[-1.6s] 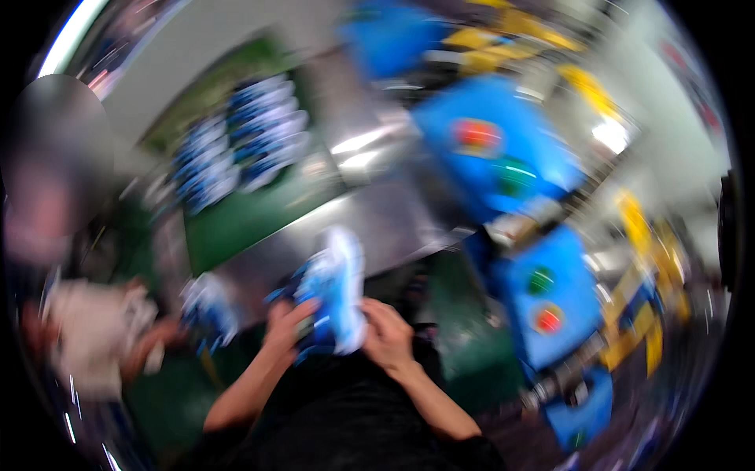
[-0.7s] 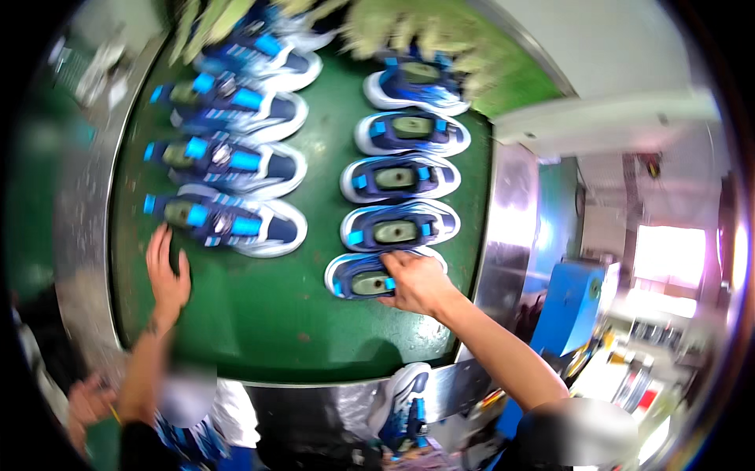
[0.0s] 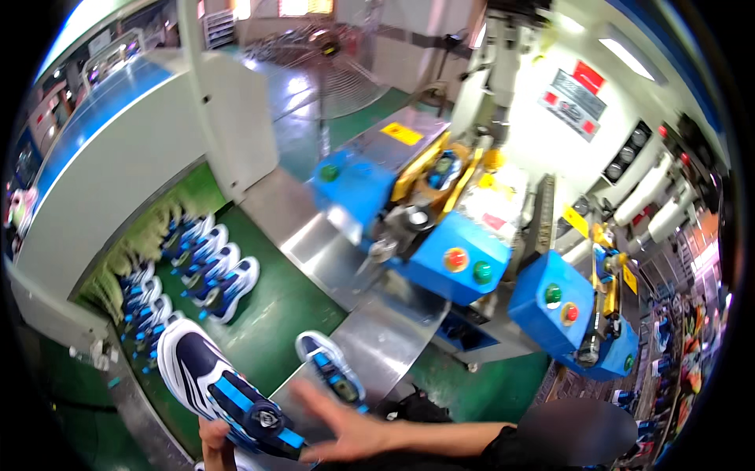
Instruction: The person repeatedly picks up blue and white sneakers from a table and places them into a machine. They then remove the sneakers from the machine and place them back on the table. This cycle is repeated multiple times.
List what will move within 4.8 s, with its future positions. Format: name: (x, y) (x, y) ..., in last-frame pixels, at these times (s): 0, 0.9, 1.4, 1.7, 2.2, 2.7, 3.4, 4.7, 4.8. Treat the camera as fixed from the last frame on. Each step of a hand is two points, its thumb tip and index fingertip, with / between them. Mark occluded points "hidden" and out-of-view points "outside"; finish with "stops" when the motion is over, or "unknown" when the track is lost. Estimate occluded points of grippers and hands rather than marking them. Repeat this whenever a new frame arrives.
blue and white sneaker: (332, 370) (332, 370) (332, 370) (332, 370) (332, 370) (332, 370) (380, 424) hidden hidden
blue and white sneaker: (222, 389) (497, 265) (465, 188) (456, 188) (494, 184) stops
blue and white sneaker: (442, 170) (462, 160) (289, 254) (290, 296) (357, 284) (524, 379) outside hidden hidden
left hand: (231, 420)/(247, 373) (463, 174)/(452, 171) (269, 276)/(271, 277) (280, 318)/(274, 318) (310, 328)/(329, 314) (531, 416)/(474, 357) (246, 405)/(275, 410) (258, 422)/(255, 411) (241, 418)/(236, 408)
right hand: (297, 431)/(290, 373) (510, 280)/(517, 269) (468, 167)/(477, 176) (457, 170)/(471, 166) (491, 307)/(506, 267) (504, 397)/(464, 403) (393, 458)/(406, 436) outside outside

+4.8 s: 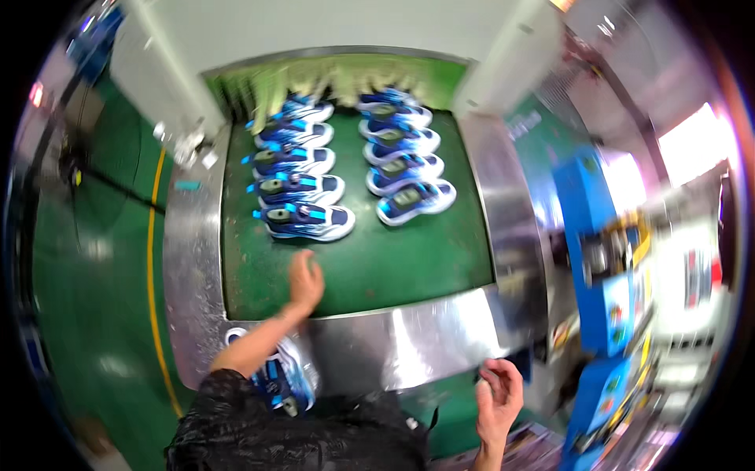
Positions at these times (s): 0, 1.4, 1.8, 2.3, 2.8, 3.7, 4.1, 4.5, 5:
blue and white sneaker: (307, 220) (582, 391) (582, 456) (579, 441) (617, 371) (624, 373) stops
blue and white sneaker: hidden (624, 380) (624, 380) (624, 389) (542, 396) (530, 363) (506, 346) (477, 278) (477, 278)
left hand: (321, 272)/(318, 261) (575, 404)/(579, 369) (616, 389)/(624, 363) (621, 387)/(623, 374) (544, 399)/(528, 379) (521, 359)/(512, 353) (494, 357)/(478, 332) (427, 301)/(414, 279) (294, 236)/(285, 222)
right hand: (474, 386)/(495, 362) (563, 419)/(571, 394) outside/(568, 467) (571, 459)/(568, 454) (618, 369)/(628, 372) (595, 344)/(604, 337) (539, 397)/(541, 391) (512, 320)/(516, 301) (439, 213)/(433, 190)

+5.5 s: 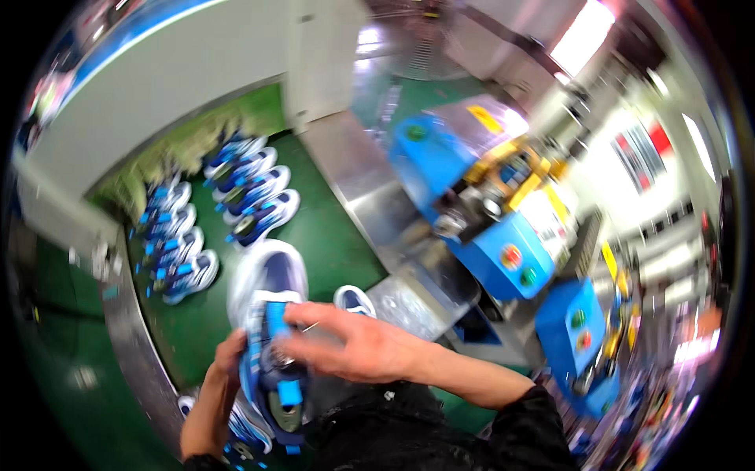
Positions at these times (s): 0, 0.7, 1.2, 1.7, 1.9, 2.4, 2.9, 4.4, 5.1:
blue and white sneaker: (510, 174) (510, 174) (514, 153) (316, 227) (325, 211) (415, 261) (502, 357) outside hidden
blue and white sneaker: (354, 303) (354, 303) (354, 303) (354, 303) (354, 303) (354, 303) (354, 303) outside hidden
blue and white sneaker: (271, 336) (521, 277) (525, 239) (510, 177) (507, 177) (535, 179) (535, 179) hidden hidden
left hand: (243, 331)/(276, 310) (506, 188)/(486, 157) (497, 144)/(489, 139) (296, 249)/(294, 242) (314, 240)/(303, 235) (381, 294)/(377, 274) (528, 391)/(507, 344) outside (259, 310)/(260, 305)
right hand: (328, 367)/(301, 333) (526, 323)/(534, 294) (540, 256)/(533, 254) (519, 163)/(521, 173) (510, 165)/(524, 171) (516, 295)/(537, 266) (506, 361)/(463, 361) outside (377, 373)/(382, 354)

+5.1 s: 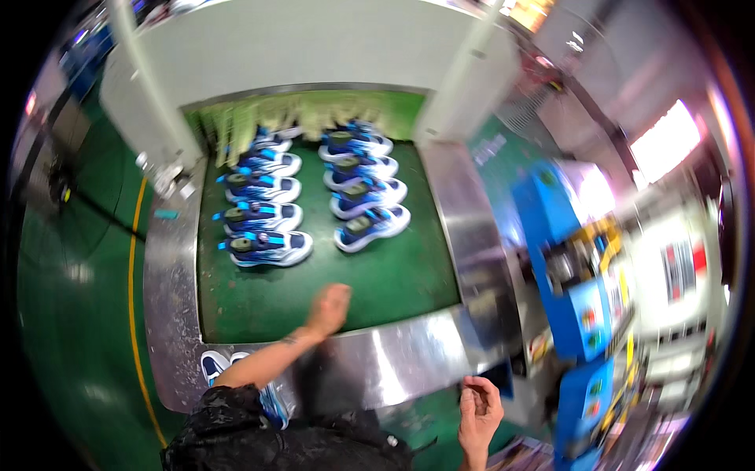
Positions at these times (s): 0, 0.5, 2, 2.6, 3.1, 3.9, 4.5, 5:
blue and white sneaker: hidden hidden (609, 405) (608, 441) (538, 433) (518, 419) (455, 342) (460, 319)
blue and white sneaker: (269, 248) (266, 250) outside (613, 441) (613, 414) (632, 432) stops
blue and white sneaker: (372, 227) (372, 227) (372, 227) (372, 227) (372, 227) (372, 227) (372, 227) (416, 226)
left hand: (344, 306)/(347, 301) (233, 283)/(224, 271) (609, 414)/(620, 393) (607, 447)/(602, 420) (537, 432)/(518, 422) (517, 413)/(508, 395) (450, 361)/(419, 321) (277, 246)/(269, 229)
right hand: (463, 396)/(472, 382) (247, 260)/(253, 243) outside (618, 442)/(612, 438) (609, 410)/(614, 414) (605, 402)/(616, 392) unknown

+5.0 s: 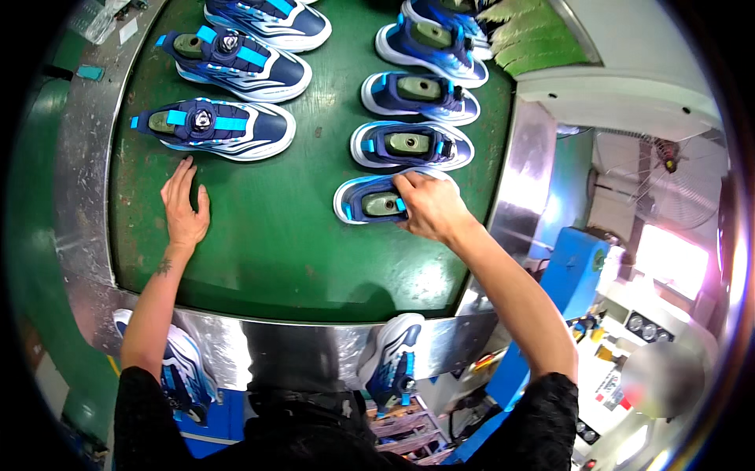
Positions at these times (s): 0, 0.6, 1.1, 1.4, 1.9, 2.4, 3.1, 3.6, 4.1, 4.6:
blue and white sneaker: (392, 363) (392, 363) (392, 363) (392, 363) (392, 363) (392, 363) (392, 363) (392, 363) (418, 451) outside
blue and white sneaker: (599, 318) (599, 318) (599, 318) (605, 305) (624, 278) (531, 244) (544, 416) outside outside hidden
blue and white sneaker: (393, 198) outside (525, 431) (576, 409) (608, 344) (594, 298) (608, 355) (608, 355) hidden hidden
left hand: (203, 193)/(193, 170) outside/(448, 432) (557, 397)/(572, 368) (601, 305)/(611, 276) (622, 265)/(615, 243) (536, 250)/(507, 241) (515, 446)/(518, 410) outside outside unknown
right hand: (406, 222)/(407, 193) outside/(522, 454) (502, 452)/(508, 431) (542, 444)/(555, 422) (612, 359)/(604, 351) (603, 296)/(604, 307) (523, 443)/(541, 420) outside/(419, 446) (402, 464)/(411, 446) unknown

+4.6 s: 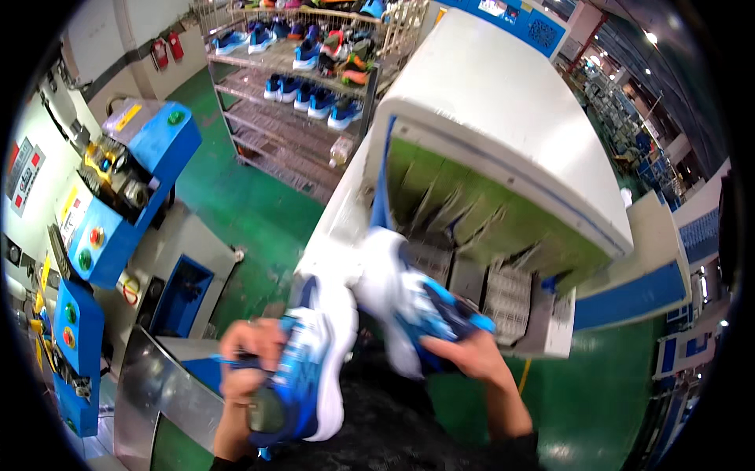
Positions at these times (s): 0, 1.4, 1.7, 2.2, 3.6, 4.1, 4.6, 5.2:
blue and white sneaker: (57, 246) (57, 246) (57, 246) (57, 246) (198, 344) (215, 362) (208, 357) (221, 417)
blue and white sneaker: hidden outside outside (134, 434) (172, 149) (161, 153) (134, 144) hidden
left hand: (253, 374)/(258, 354) outside outside (155, 450)/(146, 426) (164, 335)/(168, 340) (185, 360)/(194, 369) (171, 357)/(176, 358) (211, 409)/(214, 433)
right hand: (421, 342)/(430, 300) outside outside (167, 437)/(143, 411) (166, 148)/(174, 139) (161, 159)/(169, 142) (112, 269)/(105, 252) (163, 439)/(155, 445)

